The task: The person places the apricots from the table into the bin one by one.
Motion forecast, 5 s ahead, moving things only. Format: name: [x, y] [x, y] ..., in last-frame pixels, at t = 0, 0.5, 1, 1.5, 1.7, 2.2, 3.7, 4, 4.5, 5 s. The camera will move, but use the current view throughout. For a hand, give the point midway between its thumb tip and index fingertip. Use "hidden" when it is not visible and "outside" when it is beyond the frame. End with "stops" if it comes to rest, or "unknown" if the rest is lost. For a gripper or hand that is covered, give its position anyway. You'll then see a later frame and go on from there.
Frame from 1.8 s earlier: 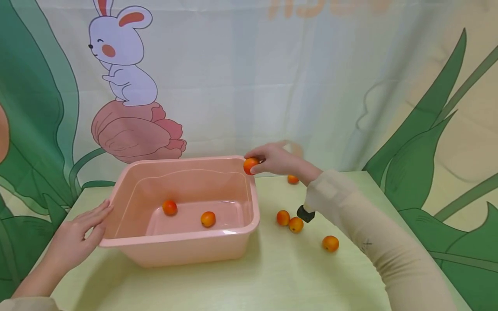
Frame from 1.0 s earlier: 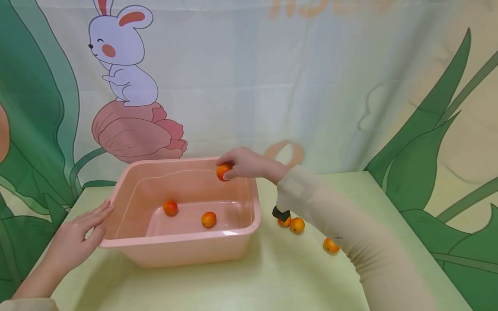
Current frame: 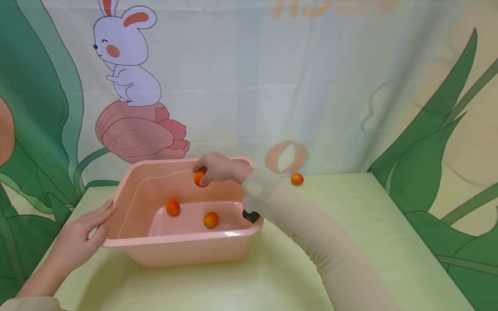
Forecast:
red-orange apricot: [201, 178] [196, 182] [192, 185] [192, 191] [192, 194] [192, 203] [197, 218] stops
right hand: [201, 177] [196, 181] [193, 185] [192, 189] [192, 193] [193, 200] [195, 197] [192, 193] [197, 173] [215, 152]

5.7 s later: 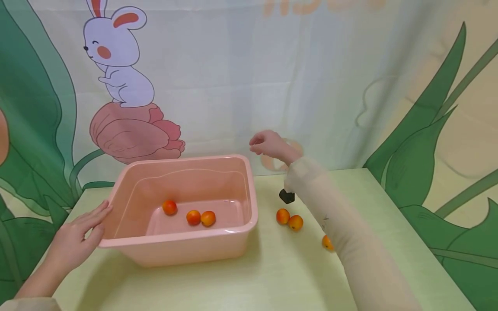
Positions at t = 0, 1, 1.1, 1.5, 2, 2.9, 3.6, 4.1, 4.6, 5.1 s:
right hand: [250, 148] [280, 163] [280, 164] [282, 173] [283, 176] [285, 182] [285, 184] [286, 182] [285, 178] [284, 175]

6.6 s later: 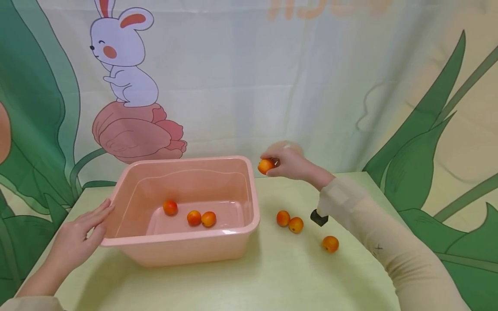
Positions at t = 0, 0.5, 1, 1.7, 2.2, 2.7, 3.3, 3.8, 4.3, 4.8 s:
yellow-orange apricot: [266, 166] [244, 167] [228, 167] [211, 173] [204, 171] [200, 175] [203, 181] [201, 184] [200, 186] [196, 190]
right hand: [262, 166] [243, 166] [228, 168] [212, 173] [205, 172] [203, 175] [205, 181] [203, 184] [202, 185] [199, 189]

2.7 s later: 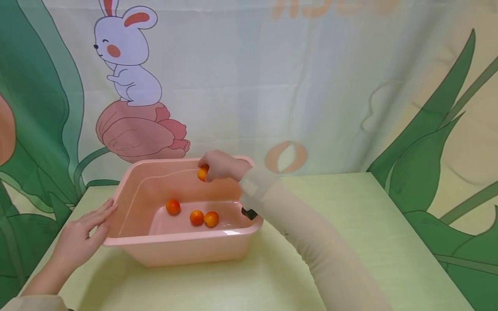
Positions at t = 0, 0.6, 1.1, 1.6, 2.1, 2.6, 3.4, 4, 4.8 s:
yellow-orange apricot: [203, 175] [206, 181] [204, 183] [203, 185] [199, 190] [209, 196] [208, 201] [210, 199] [209, 205]
right hand: [206, 175] [208, 181] [206, 183] [205, 185] [202, 189] [211, 190] [209, 196] [210, 195] [207, 192]

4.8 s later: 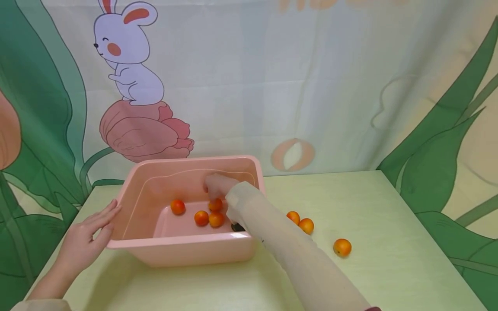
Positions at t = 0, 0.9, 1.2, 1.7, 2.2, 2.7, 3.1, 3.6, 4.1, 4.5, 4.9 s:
right hand: [211, 192] [205, 181] [213, 175] [224, 171] [247, 167] [267, 171] [276, 183] [282, 197] [285, 206] [286, 211] [287, 213]

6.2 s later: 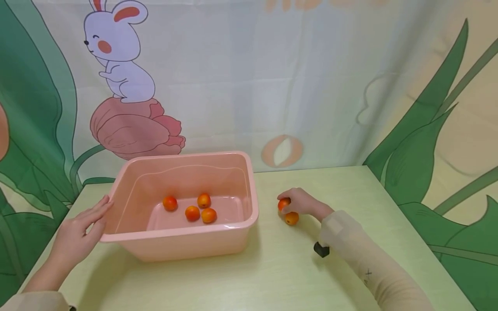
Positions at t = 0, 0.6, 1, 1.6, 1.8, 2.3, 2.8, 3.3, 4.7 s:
red-orange apricot: [284, 206] [284, 205] [285, 200] [284, 188] [284, 180] [279, 169] [260, 164] [241, 164] [204, 170]
right hand: [277, 201] [277, 200] [277, 196] [277, 185] [276, 179] [272, 168] [255, 165] [238, 165] [207, 173]

